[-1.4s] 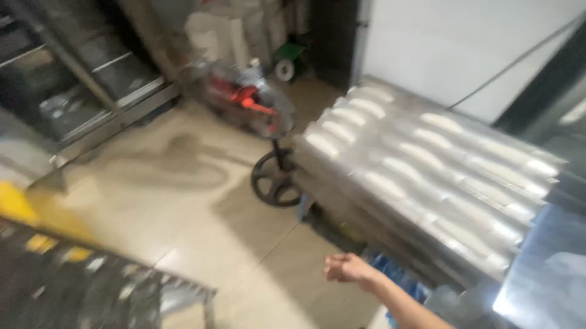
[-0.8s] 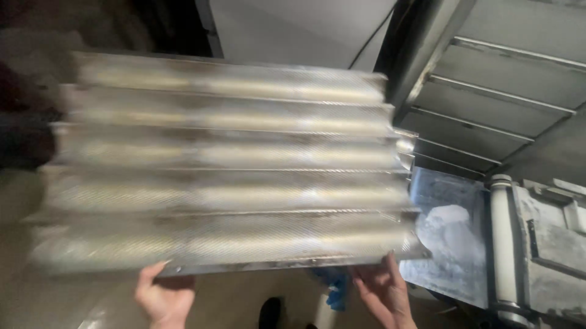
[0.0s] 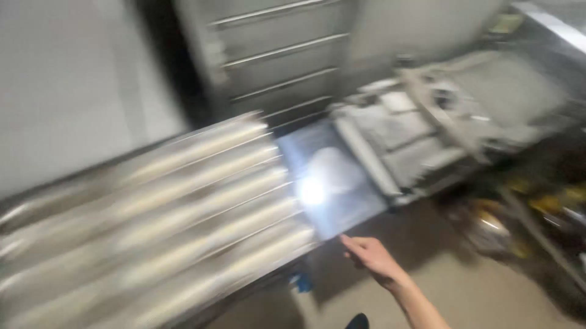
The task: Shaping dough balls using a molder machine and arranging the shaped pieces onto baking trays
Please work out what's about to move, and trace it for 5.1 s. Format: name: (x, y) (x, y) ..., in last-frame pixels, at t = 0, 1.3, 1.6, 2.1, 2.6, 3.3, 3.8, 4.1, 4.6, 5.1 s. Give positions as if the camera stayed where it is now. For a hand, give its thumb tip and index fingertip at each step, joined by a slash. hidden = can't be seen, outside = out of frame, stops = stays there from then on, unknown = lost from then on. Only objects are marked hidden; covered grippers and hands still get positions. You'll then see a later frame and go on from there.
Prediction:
left hand: (169, 270)/(189, 300) outside outside outside outside (582, 17)/outside outside outside outside outside
right hand: (343, 236)/(353, 256) outside outside outside outside outside outside outside outside outside

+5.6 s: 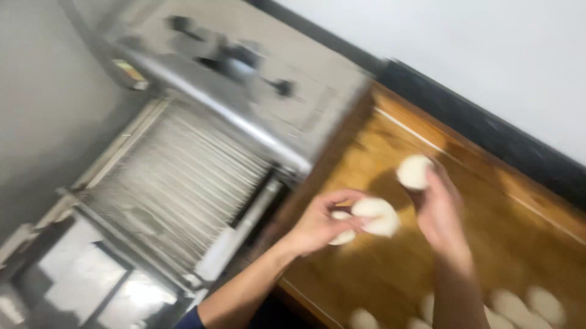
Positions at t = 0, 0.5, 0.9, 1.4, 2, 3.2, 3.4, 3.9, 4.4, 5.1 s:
dough ball: (341, 228) (212, 134) (225, 125) (231, 63) hidden hidden hidden hidden hidden hidden
dough ball: (375, 217) (203, 99) (217, 61) hidden hidden hidden hidden hidden hidden hidden
left hand: (366, 224)/(366, 201) (180, 94)/(200, 91) (166, 102)/(207, 94) (136, 93)/(177, 82) outside outside outside outside outside outside
right hand: (422, 170)/(424, 160) (215, 61)/(222, 56) (219, 60)/(222, 44) (211, 68)/(220, 51) (181, 203)/(181, 187) outside outside outside outside outside

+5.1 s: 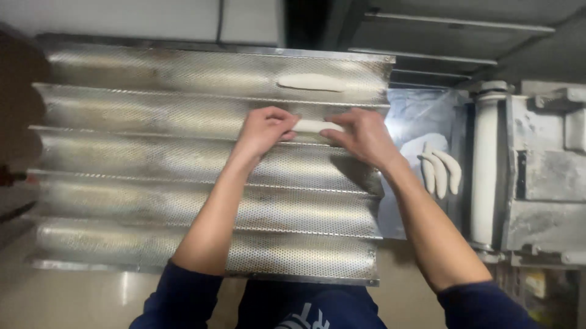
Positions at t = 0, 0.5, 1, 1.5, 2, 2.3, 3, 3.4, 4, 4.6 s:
shaped dough roll: (313, 127) (328, 129) stops
shaped dough roll: hidden (446, 168) (467, 162) (302, 161) (327, 166) stops
shaped dough roll: hidden hidden hidden (434, 179) (437, 168) (462, 169) (329, 205) stops
shaped dough roll: hidden hidden hidden (454, 162) (454, 162) (454, 162) (454, 162) (451, 158) (332, 248) (325, 249)
left hand: (297, 123)/(294, 119) (328, 135)/(323, 132) (417, 175)/(407, 164) (303, 159)/(297, 152) (371, 181)/(370, 176) (426, 188)/(419, 179) (325, 209)/(312, 199) (367, 201)/(362, 192) (322, 249)/(322, 238) (332, 234)/(326, 222)
right hand: (329, 136)/(330, 123) (446, 176)/(458, 170) (462, 170)/(471, 158) (336, 173)/(330, 159) (434, 177)/(446, 171) (454, 169)/(467, 156) (435, 181)/(434, 172) (455, 171)/(463, 165) (351, 269)/(342, 248) (428, 174)/(441, 163)

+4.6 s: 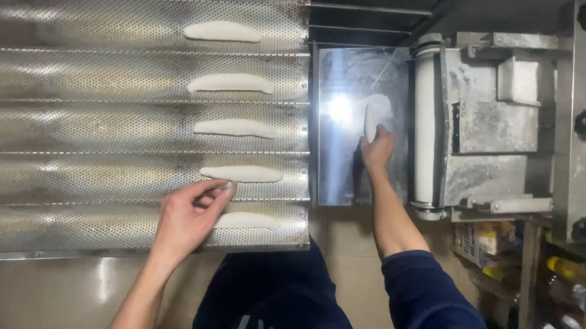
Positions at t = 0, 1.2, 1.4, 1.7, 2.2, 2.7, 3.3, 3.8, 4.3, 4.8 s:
shaped dough roll: (371, 122) (78, 12) (60, 17) hidden hidden hidden hidden hidden hidden hidden
left hand: (231, 193)/(227, 183) outside (240, 56)/(242, 45) outside outside outside outside outside outside outside
right hand: (365, 137)/(376, 125) (233, 29)/(235, 6) (415, 105)/(423, 87) outside outside outside outside outside outside outside

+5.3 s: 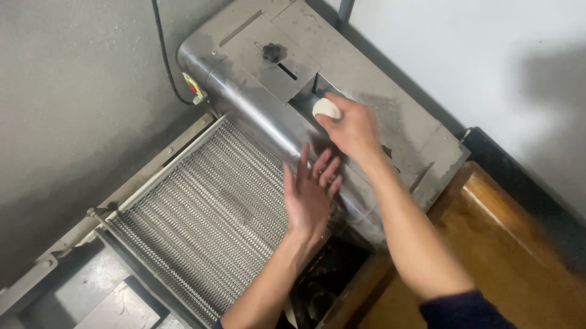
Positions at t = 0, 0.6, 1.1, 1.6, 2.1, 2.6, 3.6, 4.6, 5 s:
dough ball: outside outside outside outside (461, 328) (352, 252) (316, 155) hidden hidden
dough ball: hidden hidden outside outside outside (395, 180) hidden hidden hidden
dough ball: hidden outside outside outside outside (359, 214) hidden hidden hidden
left hand: (282, 161)/(307, 144) outside outside outside outside (388, 248)/(373, 216) (283, 133)/(319, 126) outside outside
right hand: (318, 120)/(327, 98) outside outside outside outside (392, 189)/(408, 164) (314, 160)/(316, 136) outside outside

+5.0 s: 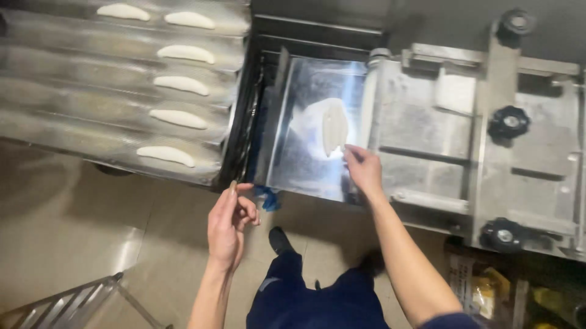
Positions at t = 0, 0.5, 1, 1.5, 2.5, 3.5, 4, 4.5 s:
shaped dough roll: (339, 128) (335, 110) (179, 52) (124, 42) (118, 33) stops
shaped dough roll: hidden hidden hidden (207, 46) (161, 60) (111, 59) stops
shaped dough roll: hidden hidden hidden hidden hidden (339, 110) (141, 76) (104, 88)
left hand: (236, 184)/(254, 181) (173, 122)/(187, 119) (144, 22)/(169, 31) (90, 20)/(91, 24) (158, 49)/(177, 53) (147, 59)/(149, 55) (120, 62)/(138, 62) (81, 72)/(85, 79)
right hand: (351, 146)/(351, 141) (337, 117)/(350, 113) (179, 47)/(180, 58) (162, 23)/(166, 21) (184, 61)/(184, 65) (337, 118)/(345, 116) (147, 86)/(154, 74) (207, 77)/(212, 75)

